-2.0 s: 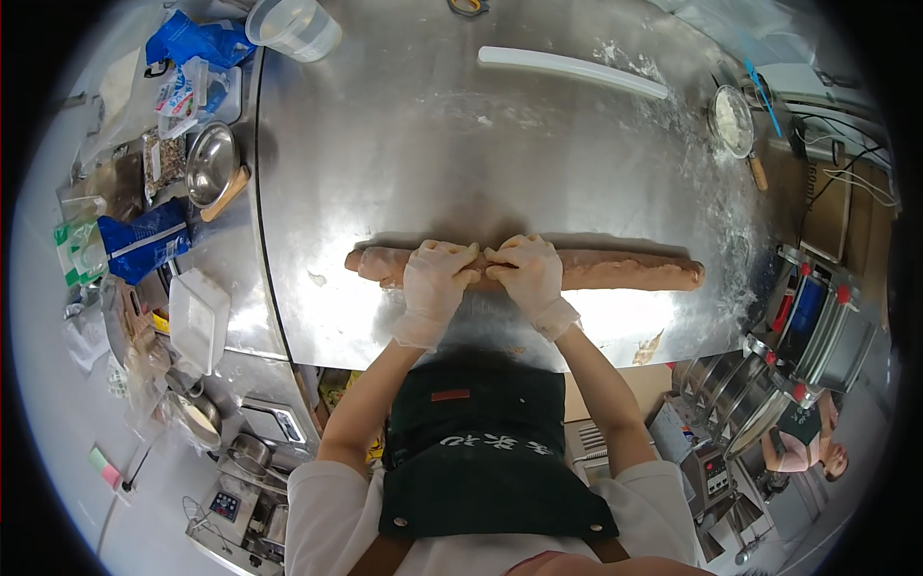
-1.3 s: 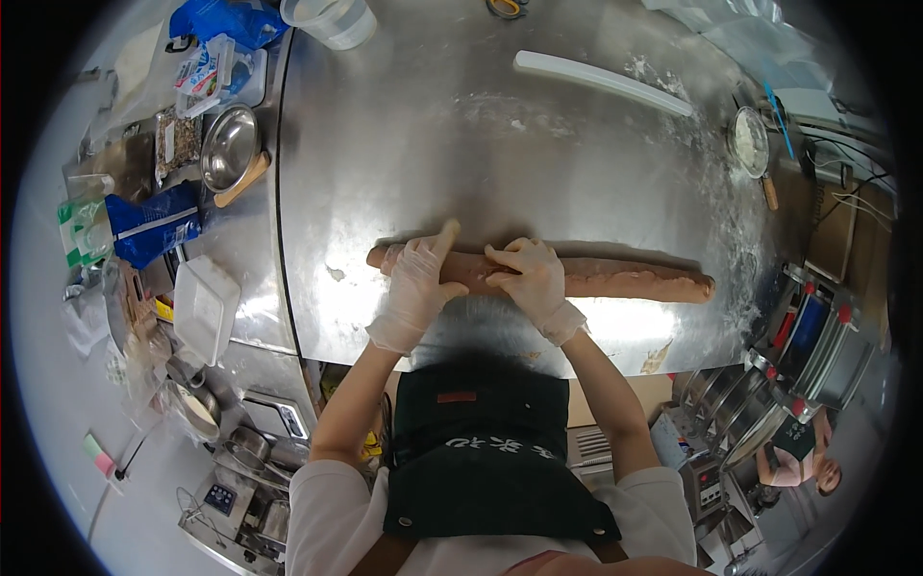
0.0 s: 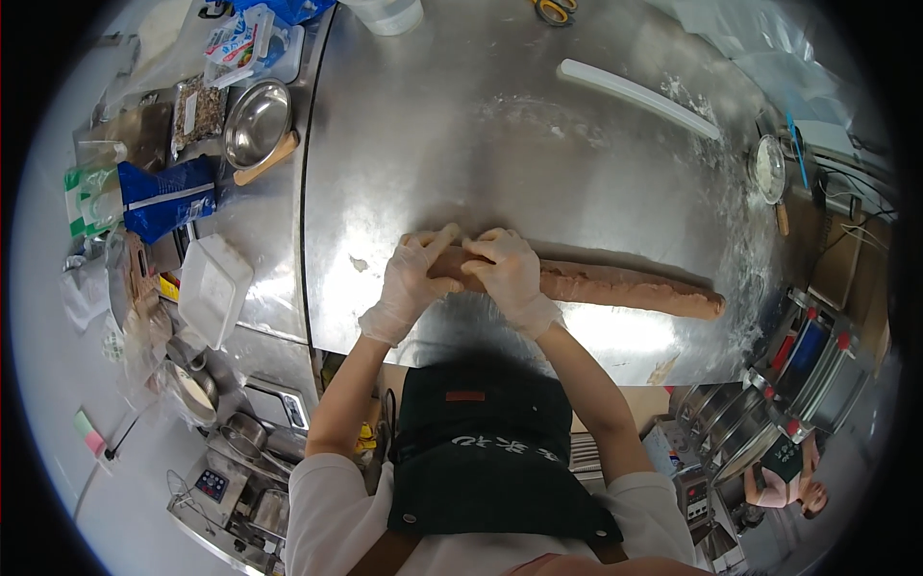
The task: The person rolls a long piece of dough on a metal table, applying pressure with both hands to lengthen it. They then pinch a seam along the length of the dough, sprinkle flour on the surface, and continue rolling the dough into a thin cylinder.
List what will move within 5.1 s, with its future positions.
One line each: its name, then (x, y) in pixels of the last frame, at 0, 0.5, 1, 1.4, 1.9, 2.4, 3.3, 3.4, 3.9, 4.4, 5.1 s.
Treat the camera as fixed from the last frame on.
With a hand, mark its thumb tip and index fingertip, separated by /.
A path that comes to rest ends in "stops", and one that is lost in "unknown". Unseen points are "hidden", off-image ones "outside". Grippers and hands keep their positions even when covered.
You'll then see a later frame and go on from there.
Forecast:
long brown dough log: (565, 281) (566, 280) (564, 278) (569, 278) (571, 275) (570, 274) (599, 275) (584, 265) stops
left hand: (455, 285)/(458, 239) (440, 290)/(433, 230) (435, 294)/(419, 235) (439, 280)/(434, 247) (440, 275)/(419, 253) (422, 275)/(408, 252) (508, 306)/(491, 230) (508, 328)/(507, 264) (524, 331)/(505, 304) (449, 317)/(423, 290) (531, 304)/(545, 270)
right hand: (465, 263)/(467, 257) (446, 269)/(442, 255) (433, 275)/(437, 266) (445, 270)/(444, 244) (445, 264)/(444, 264) (439, 269)/(428, 253) (689, 321)/(712, 309) (708, 359)/(727, 355) (709, 323)/(726, 312) (672, 313)/(693, 300) (648, 383)/(665, 377)

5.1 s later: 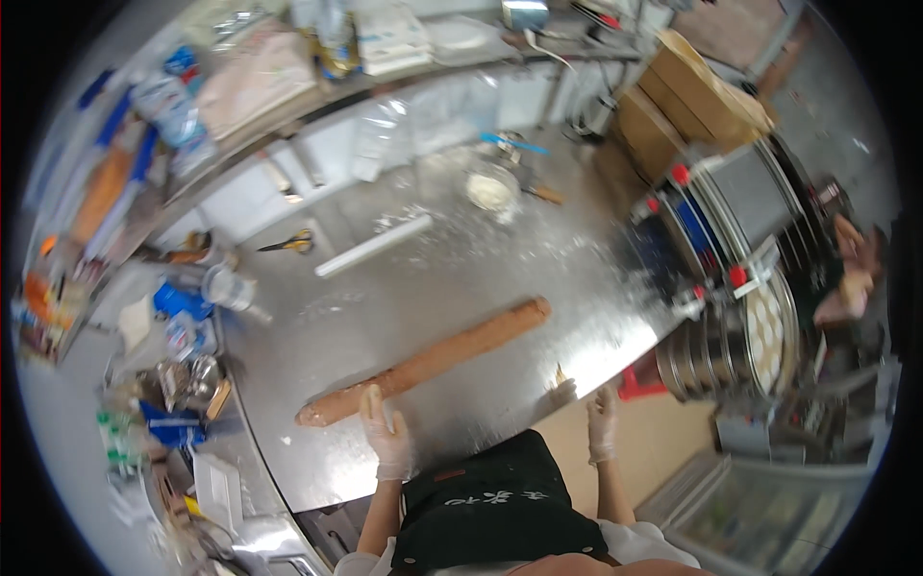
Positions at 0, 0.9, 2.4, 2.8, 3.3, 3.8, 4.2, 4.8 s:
pale pink tissue pack: (255, 78) (255, 78) (270, 110) (280, 111) (248, 117) (265, 99) (252, 97) (266, 87)
left hand: (390, 415)/(369, 387) (369, 480)/(344, 468) (356, 451)/(342, 438) (334, 436)/(325, 421) (261, 176)/(235, 133) (255, 129)/(241, 115) (247, 126)/(239, 121) (238, 116)/(239, 114)
right hand: (586, 405)/(602, 387) (303, 66)/(305, 42) (285, 122)/(287, 121) (287, 103)/(285, 100) (272, 111)/(272, 98) (282, 75)/(278, 70) (258, 65)/(264, 54) (229, 42)/(232, 41)

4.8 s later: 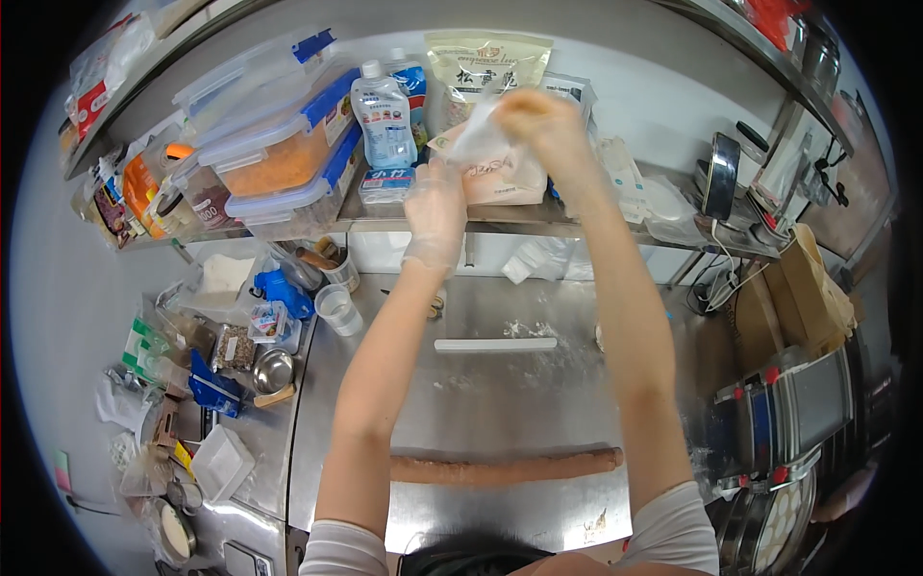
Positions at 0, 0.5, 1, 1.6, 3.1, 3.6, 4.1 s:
white paper tissue: (480, 127) (676, 234) (561, 517) (586, 524) (495, 530) (443, 537) (554, 534)
left hand: (451, 178)/(452, 176) (432, 193)/(425, 174) (517, 494)/(541, 499) (483, 529)/(486, 525) (316, 536)/(328, 529) (323, 536)/(335, 530) (370, 530)/(379, 522)
right hand: (497, 115)/(496, 113) (707, 228)/(708, 222) (532, 530)/(540, 514) (548, 546)/(572, 513) (476, 525)/(490, 512) (456, 547)/(451, 533) (565, 530)/(567, 513)

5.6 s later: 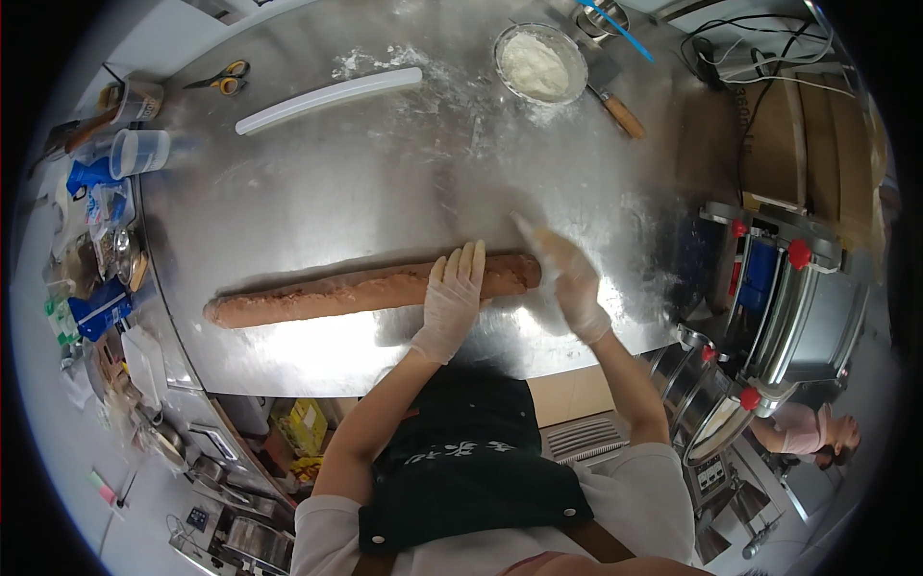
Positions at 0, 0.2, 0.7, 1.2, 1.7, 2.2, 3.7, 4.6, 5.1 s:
long brown dough log: (368, 289) (370, 291) (369, 289) (366, 290) (368, 292) (377, 285) (377, 259) (373, 264) (372, 272)
white paper tissue: (531, 235) (517, 260) (488, 264) (496, 254) (541, 196) (556, 150) (546, 136) (407, 266) (433, 109)
left hand: (488, 300)/(477, 243) (489, 301)/(479, 243) (488, 300)/(462, 235) (478, 306)/(446, 238) (477, 305)/(447, 237) (410, 283)/(356, 212) (319, 261)/(290, 221) (405, 296)/(376, 241) (371, 295)/(312, 242)
right hand: (531, 277)/(524, 240) (540, 285)/(532, 267) (505, 288)/(485, 269) (522, 258)/(500, 244) (553, 198)/(539, 182) (512, 232)/(532, 181) (558, 154)/(572, 138) (443, 263)/(431, 254) (460, 142)/(463, 108)

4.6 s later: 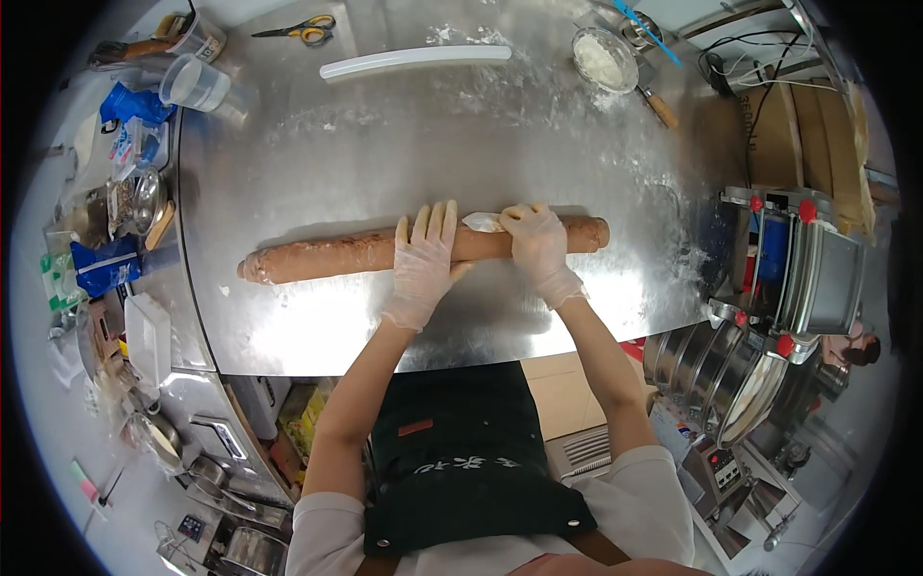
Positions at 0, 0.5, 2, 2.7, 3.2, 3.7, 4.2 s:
long brown dough log: (418, 246) (420, 248) (419, 323) (427, 320) (432, 271) (436, 256) (435, 289)
white paper tissue: (486, 222) (520, 82) (544, 59) stops
left hand: (465, 266)/(448, 203) (437, 259)/(387, 195) (362, 347)/(330, 295) (291, 332)/(293, 298) (368, 298)/(343, 226) (356, 238)/(338, 204) (382, 293)/(362, 256)
right hand: (513, 226)/(502, 218) (537, 116)/(540, 87) (489, 322)/(514, 281) (580, 308)/(578, 267) (533, 256)/(554, 202) (542, 215)/(553, 186) (509, 279)/(532, 242)

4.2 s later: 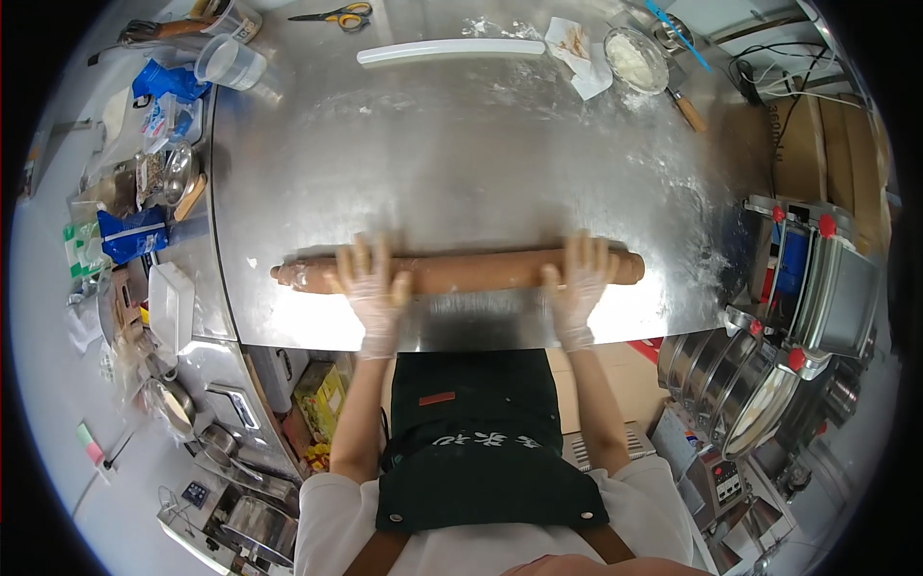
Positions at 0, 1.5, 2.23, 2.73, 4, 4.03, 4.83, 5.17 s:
long brown dough log: (460, 272) (459, 238) (456, 225) (468, 211) (449, 224) (448, 224) (442, 260) (443, 260)
left hand: (408, 273)/(391, 236) (376, 202)/(353, 173) (425, 187)/(396, 141) (514, 198)/(510, 154) (374, 203)/(350, 161) (375, 213)/(352, 168) (347, 285)/(333, 230) (354, 293)/(337, 237)
right hand: (533, 268)/(558, 233) (562, 201)/(581, 174) (603, 195)/(613, 172) (589, 188)/(600, 160) (483, 204)/(507, 164) (457, 214)/(476, 169) (434, 285)/(452, 226) (379, 287)/(382, 234)

